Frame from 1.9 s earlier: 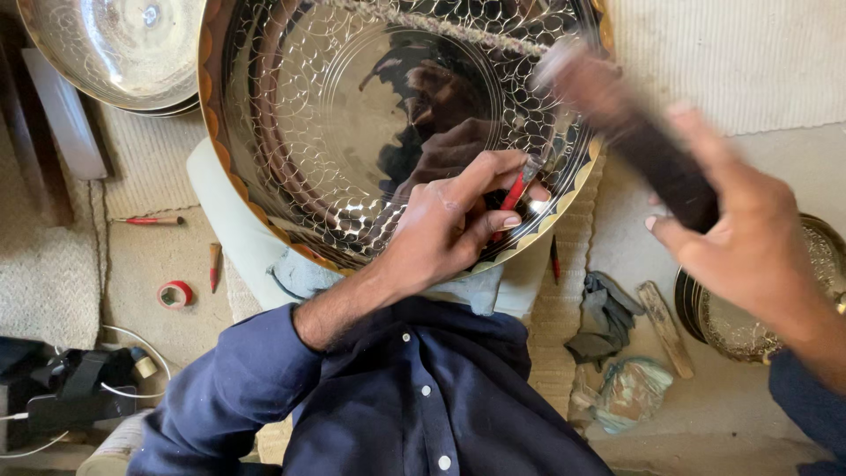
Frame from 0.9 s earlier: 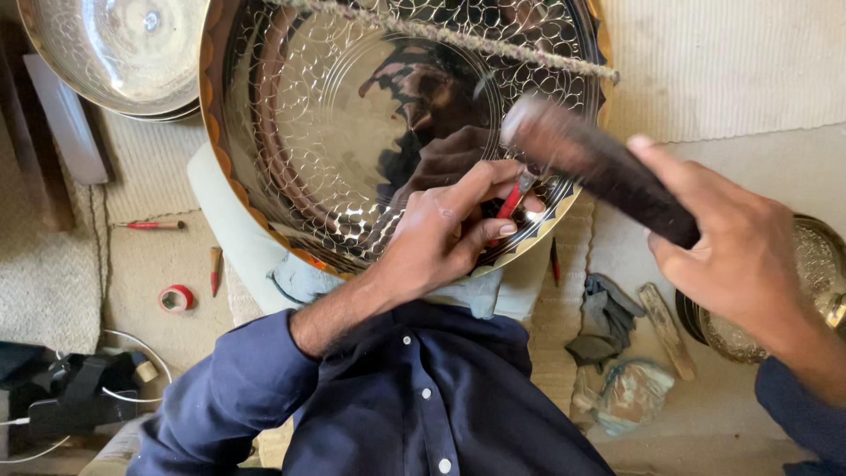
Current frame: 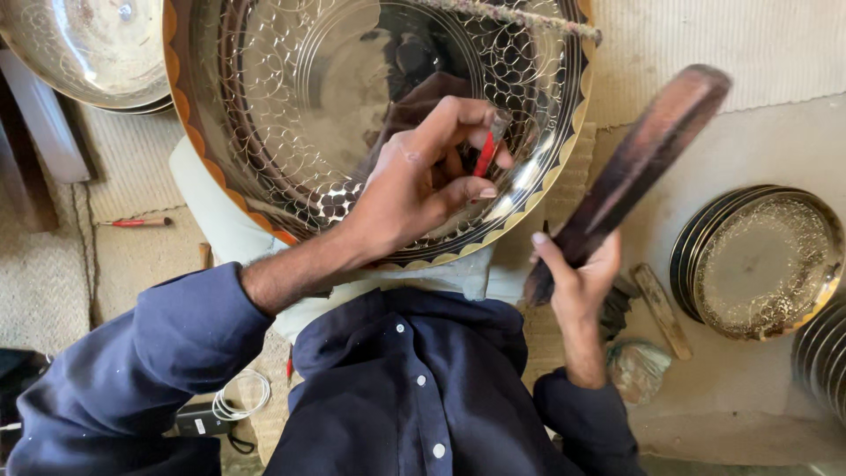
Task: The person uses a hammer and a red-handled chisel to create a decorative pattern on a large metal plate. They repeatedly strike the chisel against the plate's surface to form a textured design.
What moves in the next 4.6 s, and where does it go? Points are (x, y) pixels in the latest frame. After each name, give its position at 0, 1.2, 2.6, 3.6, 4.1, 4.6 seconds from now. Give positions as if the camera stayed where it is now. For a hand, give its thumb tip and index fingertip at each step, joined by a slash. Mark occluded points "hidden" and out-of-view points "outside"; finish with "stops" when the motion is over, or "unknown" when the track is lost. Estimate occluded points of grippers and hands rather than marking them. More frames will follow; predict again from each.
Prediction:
dark wooden mallet: (632, 175) (578, 86) (574, 135) (655, 86) (656, 81) (712, 94)
right hand: (540, 235)/(588, 200) (644, 163)/(660, 64) (652, 179)/(661, 82) (629, 175)/(642, 81) (615, 167)/(700, 40) (618, 167)/(650, 83)

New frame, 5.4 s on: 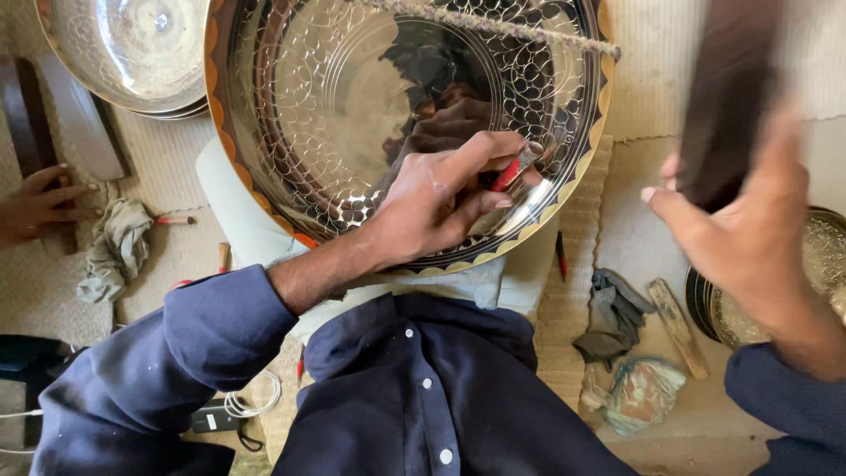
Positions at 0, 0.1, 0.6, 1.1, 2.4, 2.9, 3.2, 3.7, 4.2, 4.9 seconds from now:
dark wooden mallet: (730, 95) (608, 135) (645, 125) (729, 161) (614, 155) (617, 153) (755, 144) (736, 138) (747, 127) (765, 147)
red-handled chisel: (510, 173) (508, 175) (510, 176) (491, 151) (521, 181) (514, 170) (521, 174) stops
left hand: (507, 201)/(516, 136) (509, 201)/(516, 137) (509, 199)/(516, 142) (496, 175)/(508, 112) (508, 209)/(540, 147) (519, 197)/(544, 129) (512, 199)/(537, 140) (518, 205)/(541, 141) (517, 202)/(543, 138) (512, 199)/(546, 134)
right hand: (647, 189)/(681, 110) (645, 202)/(689, 97) (654, 206)/(686, 110) (611, 229)/(719, 182) (642, 234)/(697, 162) (620, 229)/(662, 156) (676, 226)/(809, 178) (625, 200)/(695, 138) (643, 189)/(695, 122) (660, 200)/(738, 137)

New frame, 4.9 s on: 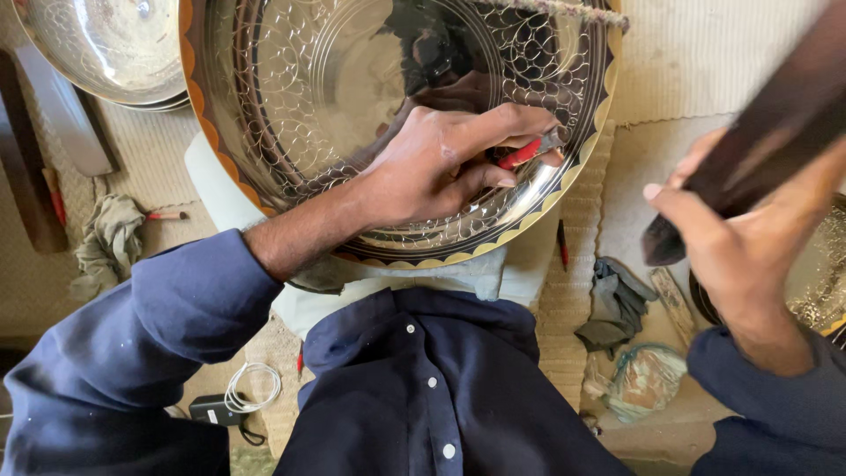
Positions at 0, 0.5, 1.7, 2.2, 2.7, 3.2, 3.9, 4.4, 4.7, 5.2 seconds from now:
dark wooden mallet: (773, 126) (779, 118) (765, 234) (767, 127) (745, 115) (762, 117) (773, 131) (735, 128) (624, 145) (649, 187)
red-handled chisel: (524, 153) (526, 153) (524, 154) (525, 150) (527, 148) (531, 145) (532, 147) (530, 151) (524, 157) (542, 166)
left hand: (512, 184)/(547, 114) (513, 182)/(550, 114) (515, 183)/(539, 116) (515, 182)/(539, 114) (517, 182)/(547, 108) (518, 175)/(544, 116) (519, 180)/(548, 119) (518, 183)/(554, 116) (509, 188)/(545, 127) (531, 199)/(566, 124)
right hand: (664, 184)/(746, 116) (661, 182)/(738, 109) (659, 237)/(773, 203) (651, 198)/(759, 114) (643, 190)/(728, 114) (659, 202)/(749, 114) (664, 205)/(754, 124) (648, 210)/(719, 122) (660, 207)/(690, 142) (550, 235)/(598, 210)

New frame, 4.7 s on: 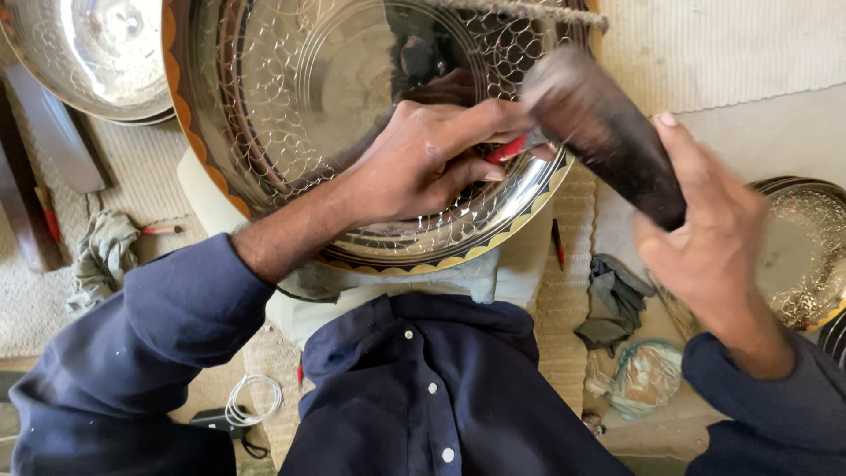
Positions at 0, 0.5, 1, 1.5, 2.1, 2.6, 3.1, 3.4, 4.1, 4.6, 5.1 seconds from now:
dark wooden mallet: (608, 135) (635, 177) (777, 206) (730, 130) (785, 196) (771, 130) (763, 127) (739, 120) (775, 126) (778, 136) (777, 124)
red-handled chisel: (509, 149) (527, 157) (526, 169) (529, 164) stops
left hand: (495, 181)/(527, 119) (518, 191)/(547, 115) (511, 199)/(545, 131) (518, 192)/(548, 127) (515, 194)/(540, 124) (522, 190)/(542, 123) (523, 189)/(550, 114) (521, 189)/(541, 122) (524, 188)/(544, 122) (519, 182)/(545, 120) (514, 183)/(547, 123)
right hand: (647, 195)/(671, 128) (541, 228)/(587, 202) (679, 231)/(768, 202) (671, 213)/(741, 132) (696, 191)/(733, 191) (664, 187)/(751, 90) (663, 186)/(721, 119) (675, 190)/(689, 129) (668, 183)/(701, 170) (671, 179)/(714, 153) (670, 179)/(696, 166)

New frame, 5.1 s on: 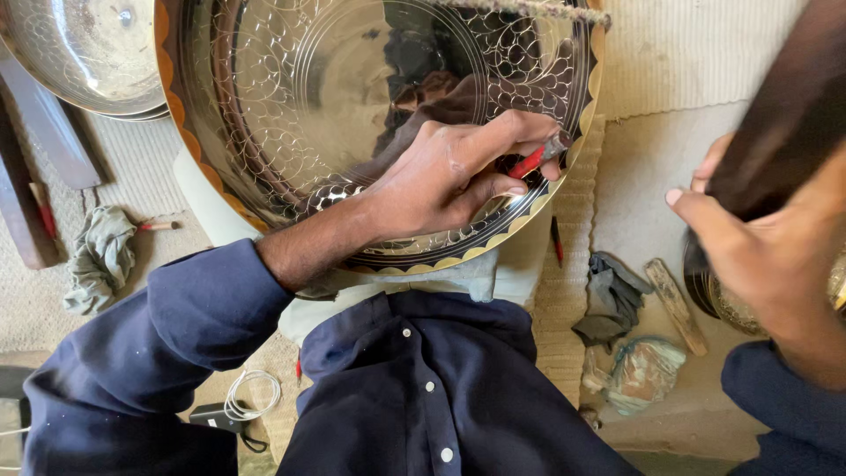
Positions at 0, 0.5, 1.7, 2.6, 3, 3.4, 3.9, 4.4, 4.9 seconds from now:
dark wooden mallet: (780, 126) (791, 167) (775, 124) (653, 116) (648, 175) (759, 244) (621, 113) (653, 107) (619, 116)
red-handled chisel: (530, 163) (526, 154) (531, 153) (512, 148) (509, 145) (515, 148) (519, 150) (514, 147) (520, 157)
left hand: (514, 186)/(548, 126) (519, 181)/(534, 116) (521, 184)/(542, 117) (516, 171)/(526, 112) (511, 176)/(527, 103) (512, 176)/(534, 102) (511, 181)/(531, 111) (516, 178)/(531, 111) (510, 186)/(537, 119)
right hand: (672, 180)/(698, 168) (704, 178)/(755, 162) (660, 159)/(685, 162) (640, 184)/(704, 120) (547, 216)/(620, 186) (716, 204)/(755, 192) (669, 180)/(725, 93) (667, 177)/(731, 95) (645, 191)/(707, 120)

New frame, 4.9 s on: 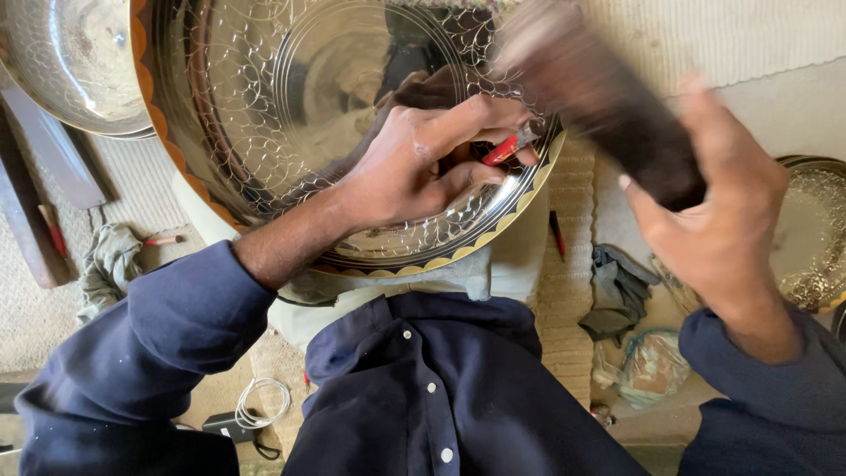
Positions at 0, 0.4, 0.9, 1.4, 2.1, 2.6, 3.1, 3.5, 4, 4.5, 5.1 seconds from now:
dark wooden mallet: (603, 103) (669, 99) (684, 110) (683, 117) (759, 107) (655, 181) (580, 113) (669, 99) (759, 139) (603, 69) (716, 85)
red-handled chisel: (504, 149) (506, 149) (512, 144) (510, 147) (510, 151) (488, 137) (487, 134) (493, 133) (484, 125) stops
left hand: (496, 180)/(517, 111) (495, 179)/(515, 113) (500, 177)/(527, 108) (498, 176)/(524, 113) (502, 181)/(524, 118) (484, 166)/(504, 96) (483, 165)/(501, 99) (483, 162)/(505, 96) (482, 151)/(499, 81) (484, 153)/(493, 85) (482, 153)/(497, 87)
right hand: (635, 178)/(689, 102) (637, 166)/(689, 77) (642, 171)/(698, 96) (651, 177)/(701, 114) (646, 188)/(740, 93) (537, 215)/(612, 182) (635, 179)/(663, 120) (633, 158)/(681, 84) (648, 149)/(728, 64) (634, 132)/(670, 53) (623, 126)/(669, 62)

